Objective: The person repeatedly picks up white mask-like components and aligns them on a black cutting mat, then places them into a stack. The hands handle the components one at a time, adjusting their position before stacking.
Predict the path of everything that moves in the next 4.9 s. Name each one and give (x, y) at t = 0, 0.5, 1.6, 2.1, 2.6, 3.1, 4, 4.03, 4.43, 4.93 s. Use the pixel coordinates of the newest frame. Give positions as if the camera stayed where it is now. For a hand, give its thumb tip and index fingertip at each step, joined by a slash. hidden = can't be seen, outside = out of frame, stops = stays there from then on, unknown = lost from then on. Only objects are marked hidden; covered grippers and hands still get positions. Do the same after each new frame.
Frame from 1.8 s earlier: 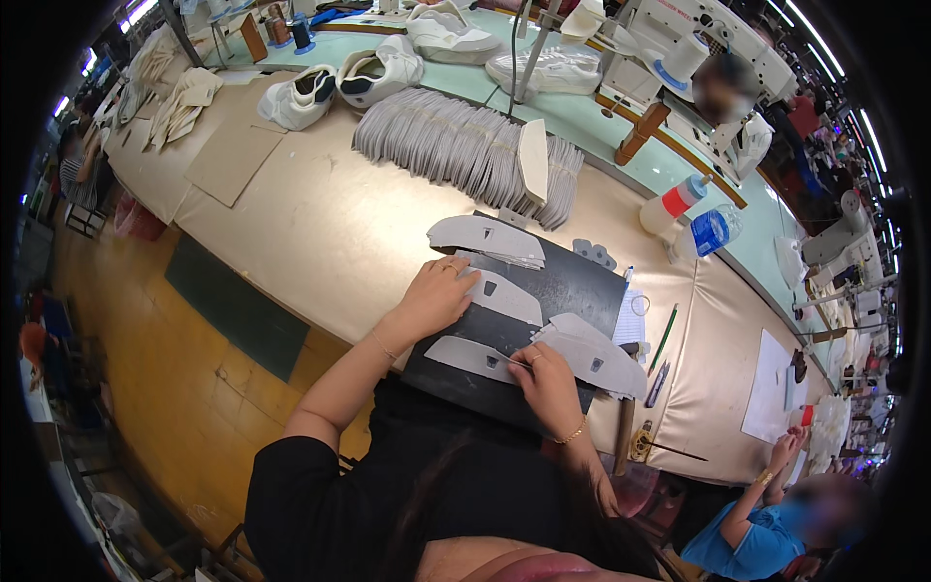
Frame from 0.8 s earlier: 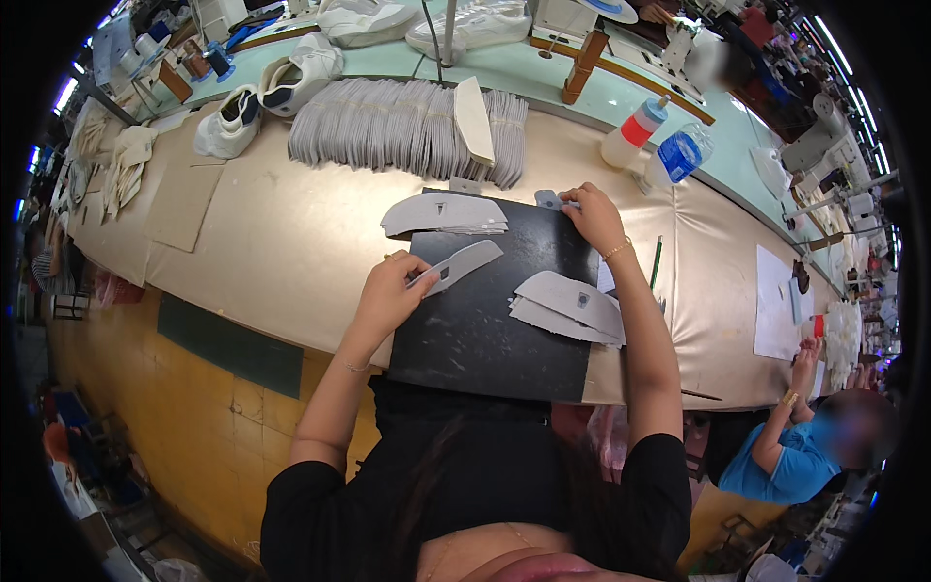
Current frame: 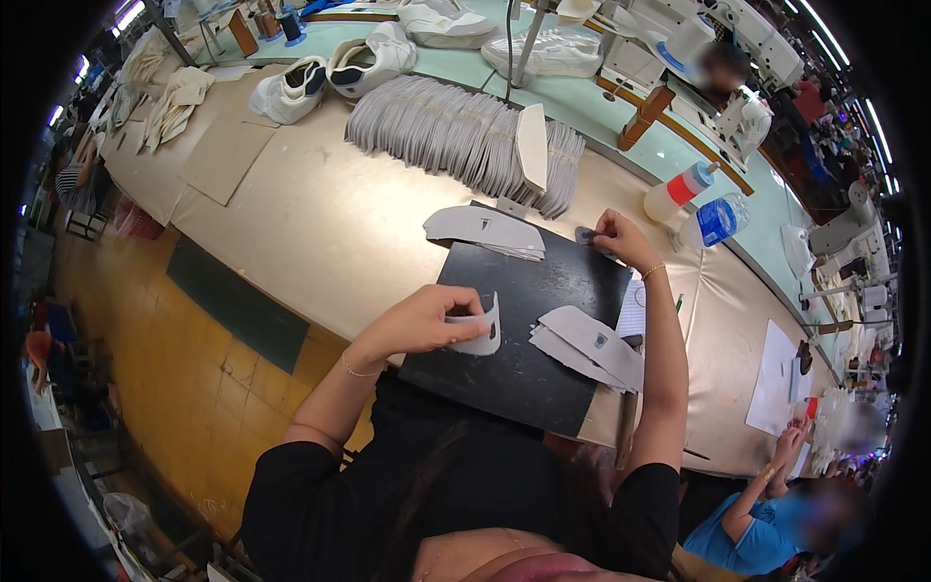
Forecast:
light grey curved panel with cutout: (484, 332) (507, 425) (490, 380) (495, 359) stops
small grey patch: (594, 239) (524, 297) (500, 353) stops
left hand: (486, 332)/(475, 334) (508, 431)/(519, 415) (472, 385)/(467, 368) (479, 361)/(471, 340) (480, 359)/(472, 339) (481, 359)/(471, 338) (481, 360)/(471, 339) (481, 361)/(472, 339) (477, 361)/(485, 346) (464, 379)/(491, 370)
right hand: (592, 239)/(597, 233) (530, 289)/(526, 282) (510, 385)/(513, 386) (509, 371)/(523, 370) (509, 370)/(523, 370) (510, 370)/(523, 370) (510, 372)/(523, 371) (509, 373)/(522, 371) (516, 372)/(509, 349) (512, 373)/(507, 347)

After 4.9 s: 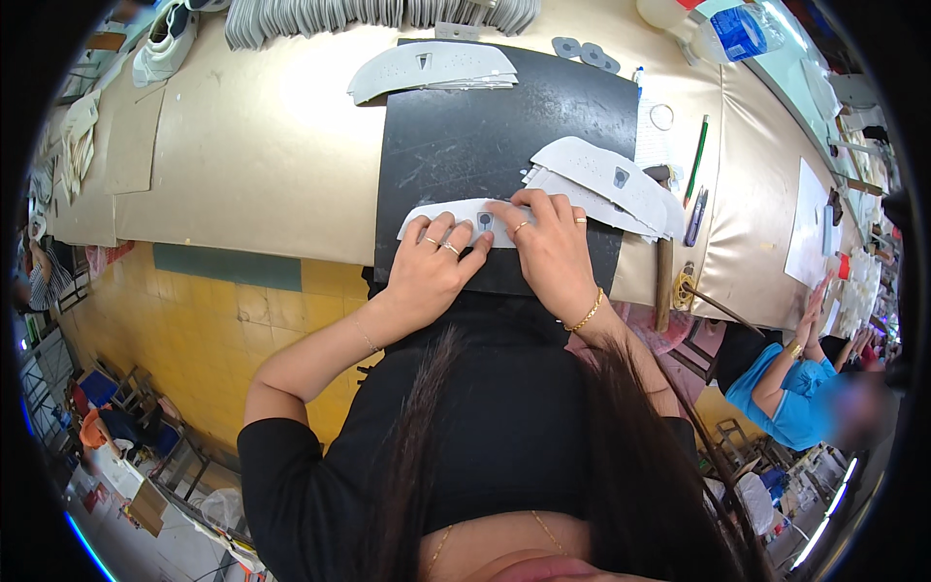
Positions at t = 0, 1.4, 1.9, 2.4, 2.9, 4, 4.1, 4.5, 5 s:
light grey curved panel with cutout: (482, 223) (615, 202) stops
light grey curved panel with cutout: (429, 64) (449, 65) (490, 285) (490, 253) (472, 271) (477, 221) (475, 217) stops
small grey patch: (484, 221) (616, 201) stops
small grey patch: (591, 52) (591, 52) (592, 56) (499, 196) (472, 208) stops
left hand: (457, 256)/(487, 238) (420, 99)/(417, 90) (461, 299)/(442, 279) (477, 264)/(475, 240) (466, 279)/(476, 253) (456, 224)/(441, 200) (455, 218)/(439, 194) stops
right hand: (513, 235)/(499, 205) (651, 126)/(653, 112) (592, 61)/(593, 49) (505, 182)/(506, 172) (481, 256)/(479, 224) (493, 226)/(508, 220) stops

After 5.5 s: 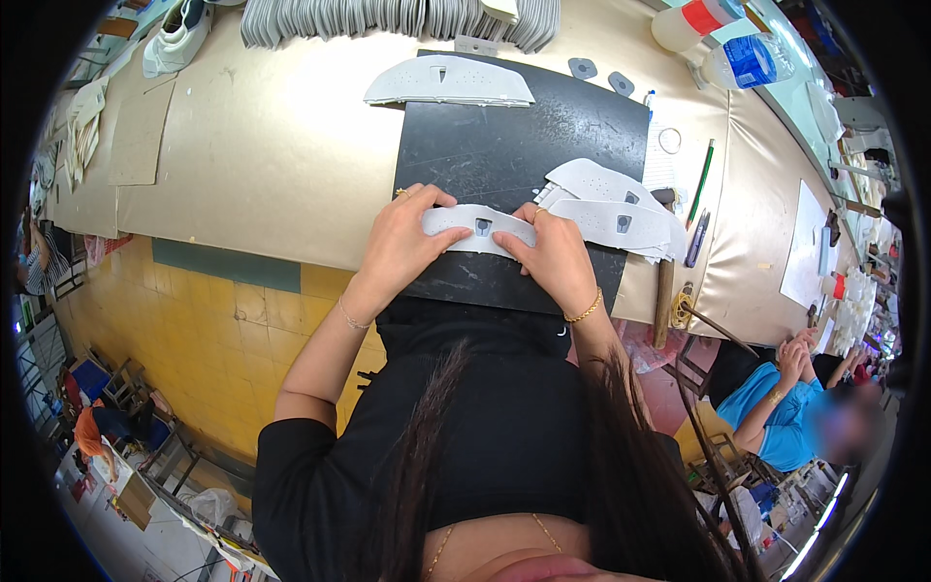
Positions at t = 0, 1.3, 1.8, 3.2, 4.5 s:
light grey curved panel with cutout: (483, 230) (485, 228) (482, 230) (613, 214) (613, 214)
light grey curved panel with cutout: (445, 77) (445, 77) (445, 77) (467, 171) (483, 272)
small grey patch: (483, 227) (485, 224) (483, 225) hidden (620, 205)
small grey patch: (582, 68) (582, 68) (582, 68) (553, 140) (482, 258)
left hand: (465, 231)/(444, 207) (460, 256)/(473, 231) (446, 229)/(466, 207) (425, 172)/(429, 169) (458, 274)/(452, 247)
right hand: (497, 234)/(515, 227) (501, 241)/(494, 223) (507, 229)/(513, 203) (556, 143)/(549, 129) (504, 277)/(513, 275)

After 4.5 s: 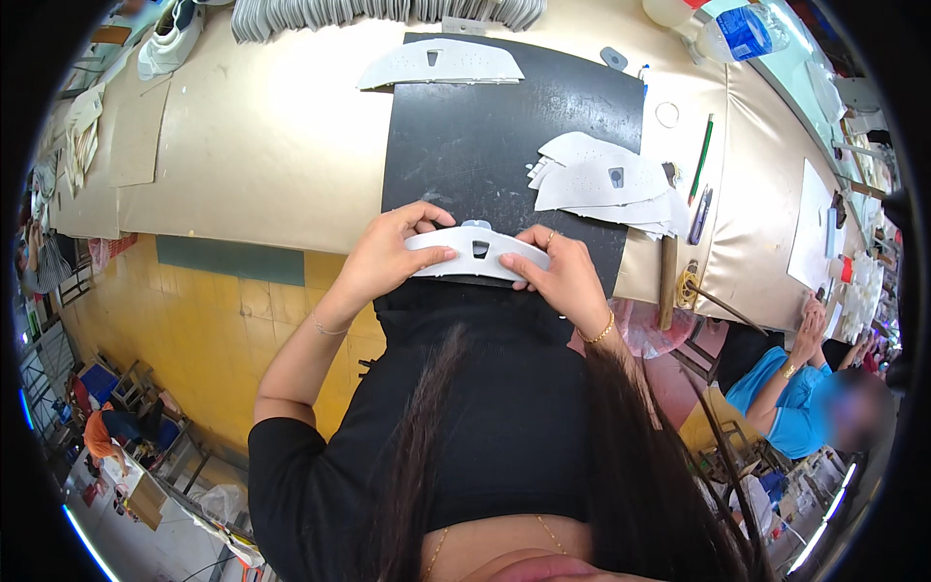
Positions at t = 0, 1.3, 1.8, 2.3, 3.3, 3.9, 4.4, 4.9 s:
light grey curved panel with cutout: (480, 252) (477, 242) (477, 242) (477, 241) (474, 238) (474, 237) (470, 238) (607, 191)
small grey patch: (476, 226) (476, 226) (476, 226) (474, 235) (472, 236) (476, 235) (475, 237) (608, 191)
left hand: (454, 254)/(448, 227) (451, 242)/(440, 221) (449, 240)/(441, 218) (444, 245)/(452, 222) (443, 275)/(460, 245) (445, 272)/(472, 249) (402, 115)/(406, 83) (408, 65)/(399, 51)
right hand: (502, 255)/(511, 254) (497, 248)/(512, 243) (496, 247)/(512, 241) (502, 241)/(511, 214) (510, 265)/(487, 239) (506, 239)/(485, 215) (500, 233)/(512, 226) (649, 115)/(658, 107)

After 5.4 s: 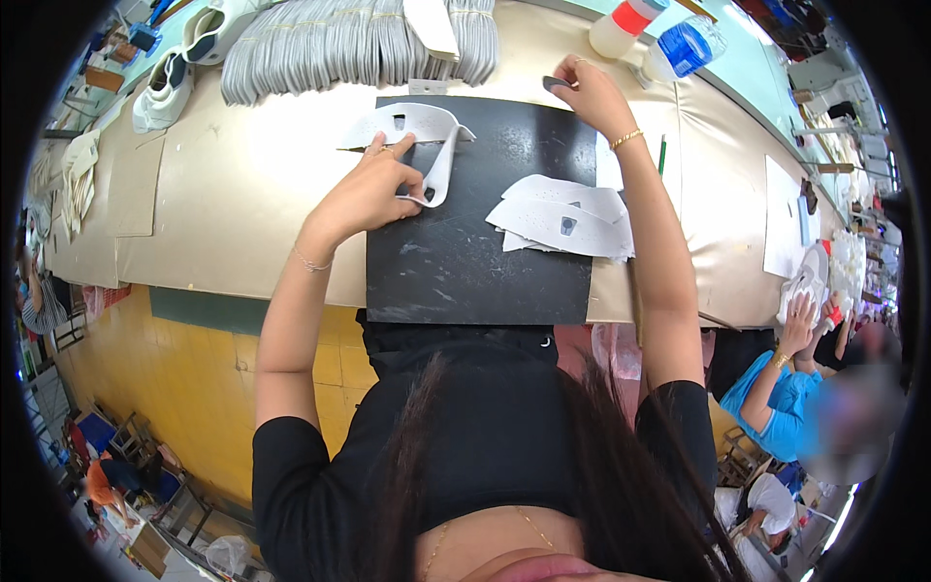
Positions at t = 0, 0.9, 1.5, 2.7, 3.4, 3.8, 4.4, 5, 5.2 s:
light grey curved panel with cutout: (433, 186) (454, 331) (464, 285) stops
small grey patch: (556, 84) (461, 279) stops
left hand: (409, 201)/(405, 191) (444, 344)/(428, 329) (442, 290)/(430, 270) (438, 287)/(432, 265) (437, 287)/(431, 265) (433, 291)/(439, 267) (435, 304)/(447, 277) (440, 317)/(452, 288) (439, 320)/(462, 297)
right hand: (551, 91)/(559, 84) (470, 343)/(475, 306) (479, 290)/(493, 283) (479, 288)/(494, 277) (479, 285)/(494, 277) (481, 286)/(494, 277) (483, 286)/(480, 261) (485, 292)/(468, 270) (483, 291)/(474, 265)

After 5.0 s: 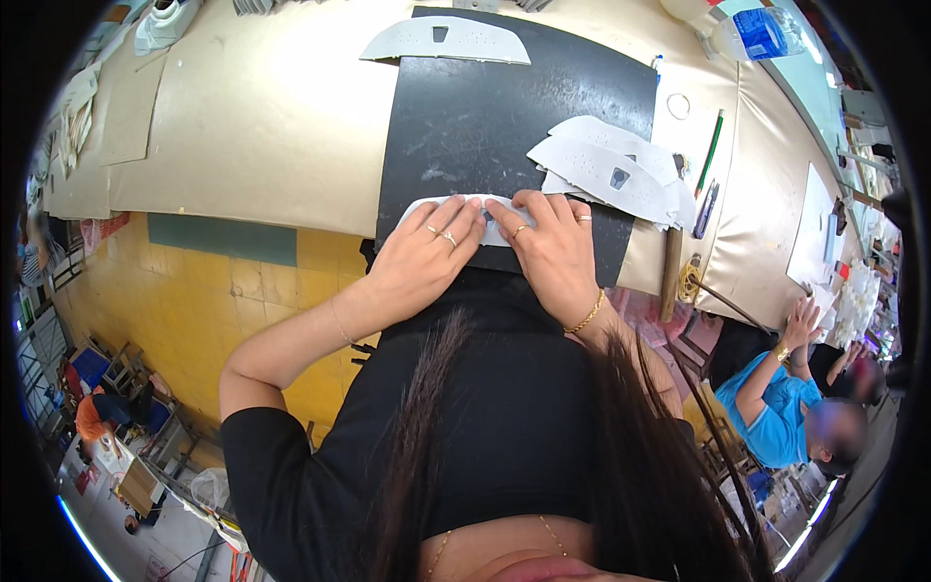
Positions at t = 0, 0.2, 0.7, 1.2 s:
light grey curved panel with cutout: (484, 218) (486, 216) (471, 213) (624, 164)
small grey patch: (486, 215) (488, 213) (475, 211) (623, 167)
left hand: (458, 251)/(476, 221) (456, 254)/(486, 232) (328, 145)/(292, 121) (333, 149)/(303, 124)
right hand: (512, 230)/(497, 203) (510, 229)/(504, 198) (497, 219)/(499, 203) (649, 157)/(657, 131)

